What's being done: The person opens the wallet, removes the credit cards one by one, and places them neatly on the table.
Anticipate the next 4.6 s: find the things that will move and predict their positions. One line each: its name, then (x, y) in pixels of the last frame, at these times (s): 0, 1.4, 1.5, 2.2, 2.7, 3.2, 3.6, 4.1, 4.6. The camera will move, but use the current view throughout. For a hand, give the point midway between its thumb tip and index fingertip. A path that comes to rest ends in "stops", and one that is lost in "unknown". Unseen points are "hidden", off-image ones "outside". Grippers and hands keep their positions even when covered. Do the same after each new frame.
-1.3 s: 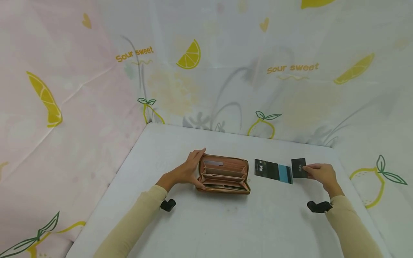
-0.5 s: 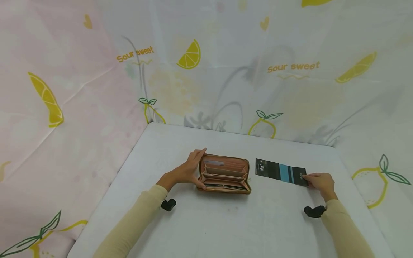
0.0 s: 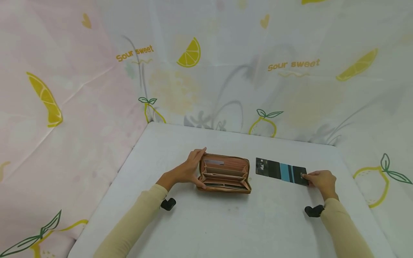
pale lavender card: (215, 163) (215, 163) (215, 163) (215, 163) (211, 161) (207, 159) (210, 157) (229, 150) (256, 158)
right hand: (304, 178) (228, 150) (221, 151) (208, 162) (206, 160) (208, 159) (209, 154) (230, 147) (258, 157)

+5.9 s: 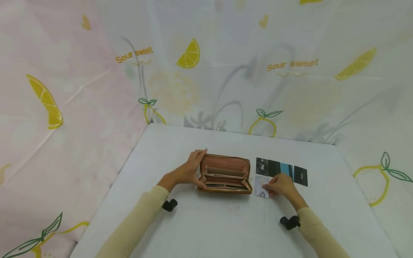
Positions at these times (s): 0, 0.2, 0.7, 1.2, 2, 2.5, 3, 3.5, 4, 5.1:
black VIP card: hidden hidden hidden hidden hidden hidden hidden hidden (231, 182) (264, 170)
right hand: (264, 188) (264, 189) (243, 176) (230, 187) (231, 188) (233, 184) (234, 189) (239, 188) (236, 180) (267, 171)

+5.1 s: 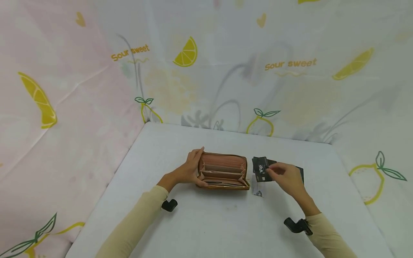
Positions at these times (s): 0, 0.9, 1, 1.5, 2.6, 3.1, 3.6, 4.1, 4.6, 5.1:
black VIP card: (262, 170) (274, 189) (274, 189) stops
plain black card: hidden hidden hidden hidden hidden hidden hidden (228, 183) (239, 177) (267, 176)
right hand: (265, 171) (278, 192) (276, 192) (273, 194) (228, 185) (230, 188) (232, 185) (231, 181) (238, 180) (269, 178)

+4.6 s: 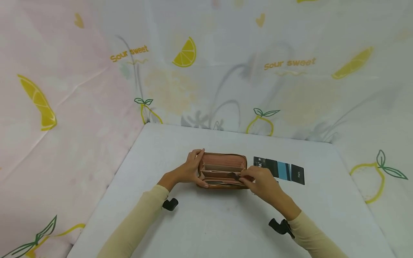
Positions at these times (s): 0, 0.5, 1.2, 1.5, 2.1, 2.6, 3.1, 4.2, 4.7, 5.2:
plain black card: (239, 177) (267, 176) (292, 193) (289, 194) (286, 194) stops
blue card: hidden hidden hidden hidden hidden hidden hidden (223, 184) (226, 181) (259, 174)
right hand: (238, 180) (269, 178) (295, 192) (292, 195) (288, 195) (272, 181) (229, 187) (227, 188) (229, 183) (264, 171)

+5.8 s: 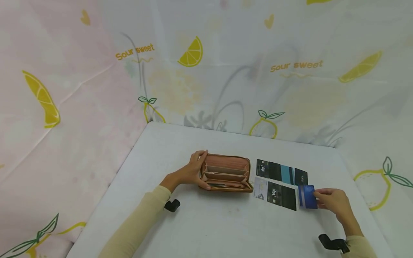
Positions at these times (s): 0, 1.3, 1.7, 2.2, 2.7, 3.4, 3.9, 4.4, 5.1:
plain dark green-black card: hidden hidden hidden hidden hidden hidden hidden (213, 185) (212, 175)
right hand: (313, 194) (303, 199) (259, 179) (215, 185) (214, 185) (215, 189) (214, 187) (213, 186) (211, 182)

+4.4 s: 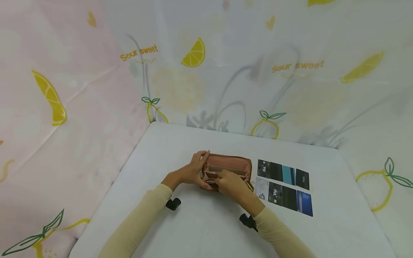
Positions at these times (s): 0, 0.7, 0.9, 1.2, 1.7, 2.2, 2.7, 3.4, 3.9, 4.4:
plain dark green-black card: (214, 183) (213, 173) (216, 176) (242, 169) (301, 177) (325, 195) stops
right hand: (214, 185) (213, 181) (217, 179) (242, 170) (304, 179) (326, 197) (326, 200) (284, 172) (222, 184) (212, 189)

